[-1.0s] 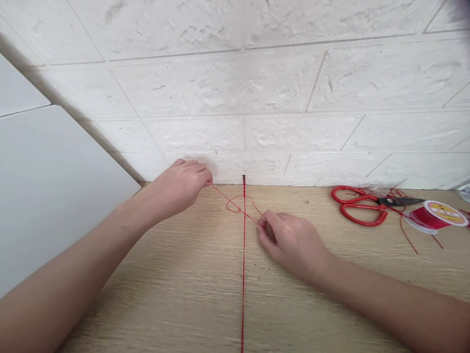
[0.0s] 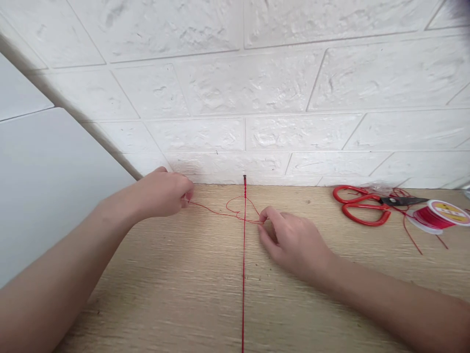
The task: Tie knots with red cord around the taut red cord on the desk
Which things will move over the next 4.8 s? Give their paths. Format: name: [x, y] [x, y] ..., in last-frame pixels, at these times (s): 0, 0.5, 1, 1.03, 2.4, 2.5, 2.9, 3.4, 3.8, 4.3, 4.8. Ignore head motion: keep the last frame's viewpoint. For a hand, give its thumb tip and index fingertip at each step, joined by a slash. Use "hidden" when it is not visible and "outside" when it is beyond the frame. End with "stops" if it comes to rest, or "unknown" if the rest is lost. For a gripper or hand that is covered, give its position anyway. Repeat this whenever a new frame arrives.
thin red knotting cord: [241, 212] [247, 213] [246, 212] [246, 212] [246, 213] [246, 213] [246, 213] [246, 214] [244, 213] [243, 209] [245, 200]
left hand: [185, 197]/[182, 202] [235, 218]/[230, 220] [236, 217]/[229, 222] [236, 218]/[229, 222] [233, 219]/[224, 225] [228, 223]/[220, 226] [230, 223]/[222, 227] [233, 218]/[226, 220] [237, 216]/[227, 223] [228, 211]/[221, 218] [222, 202]/[217, 208]
right hand: [266, 228]/[265, 226] [271, 222]/[273, 226] [270, 217]/[263, 213] [270, 217]/[264, 212] [265, 223]/[259, 214] [265, 222]/[262, 224] [260, 223]/[267, 228] [264, 223]/[267, 227] [265, 223]/[267, 227] [268, 218]/[270, 223] [278, 208]/[281, 213]

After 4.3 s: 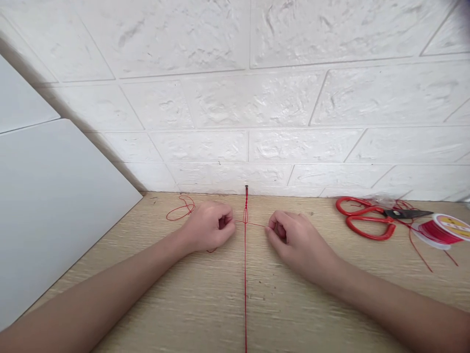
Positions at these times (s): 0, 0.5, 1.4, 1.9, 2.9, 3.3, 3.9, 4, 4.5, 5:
thin red knotting cord: [246, 221] [248, 211] [246, 211] [247, 210] [247, 210] [245, 210] [246, 206] stops
left hand: [231, 223]/[224, 229] [225, 213]/[219, 219] [240, 212]/[241, 214] [239, 211]/[234, 216] [237, 212]/[231, 222] [238, 211]/[228, 221] [245, 200]/[252, 195] [246, 200]/[251, 194] [247, 202]/[255, 198] [248, 202]/[255, 194]
right hand: [272, 230]/[274, 236] [282, 220]/[285, 225] [252, 212]/[250, 212] [253, 212]/[256, 220] [254, 211]/[255, 219] [254, 212]/[256, 221] [256, 208]/[247, 205] [256, 208]/[247, 206] stops

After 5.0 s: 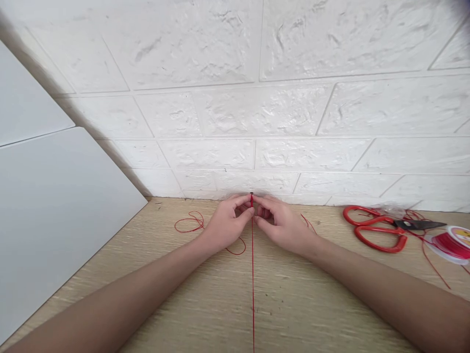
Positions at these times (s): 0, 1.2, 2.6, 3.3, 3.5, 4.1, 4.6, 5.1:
thin red knotting cord: [252, 211] [262, 226] stops
left hand: [254, 209]/[261, 201] outside outside outside outside outside outside outside
right hand: [260, 218]/[252, 216] [276, 349]/[254, 327] outside [280, 341]/[255, 314] [273, 271]/[264, 250] [253, 241]/[257, 249] [261, 337]/outside outside

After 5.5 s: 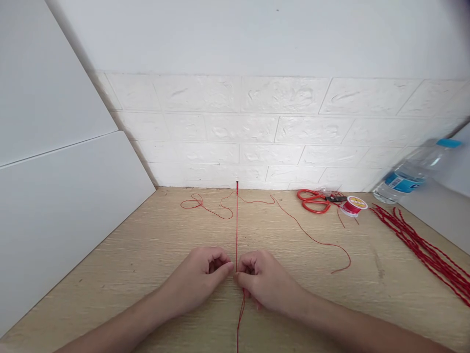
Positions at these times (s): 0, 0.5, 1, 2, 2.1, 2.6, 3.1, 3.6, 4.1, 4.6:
left hand: [236, 265]/[230, 280] [235, 266]/[226, 280] [237, 267]/[227, 285] [240, 310]/[225, 326] [240, 313]/[223, 328] [240, 319]/[222, 335] [235, 286]/[231, 296] [223, 243]/[220, 251] [226, 209]/[219, 197] [236, 207]/[237, 210]
right hand: [244, 281]/[246, 288] [241, 288]/[247, 294] [243, 305]/[246, 311] [238, 279]/[236, 282] [239, 285]/[237, 290] [251, 305]/[245, 307] [247, 319]/[246, 308] [239, 288]/[241, 289] [248, 214]/[245, 210] [242, 204]/[231, 196]

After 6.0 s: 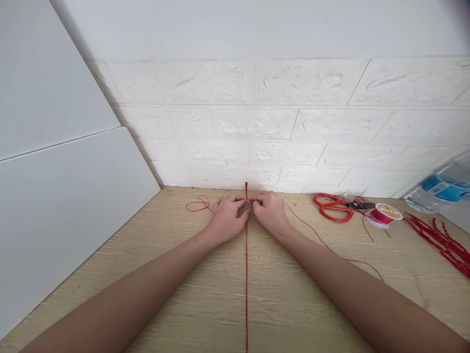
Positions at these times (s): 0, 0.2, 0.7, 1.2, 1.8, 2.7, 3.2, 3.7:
left hand: [250, 210]/[252, 202] [249, 207]/[247, 196] [243, 203]/[239, 188] [252, 210]/[253, 200] [250, 208]/[248, 201] [249, 206]/[246, 199] [243, 201]/[233, 186] [236, 196]/[235, 190]
right hand: [257, 202]/[247, 202] [255, 203]/[246, 201] [257, 201]/[252, 190] [256, 202]/[252, 190] [260, 200]/[256, 189] unknown

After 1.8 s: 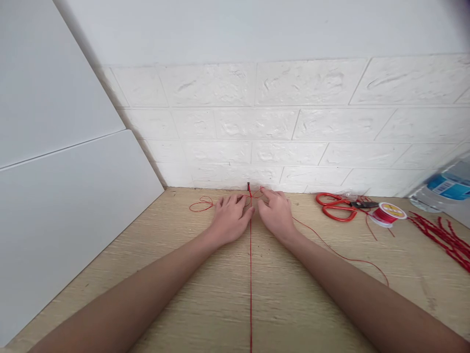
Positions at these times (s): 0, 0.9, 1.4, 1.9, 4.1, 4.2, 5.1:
left hand: [252, 208]/[251, 201] [251, 206]/[248, 199] [245, 201]/[235, 186] [238, 196]/[237, 190] [233, 198]/[233, 195] stops

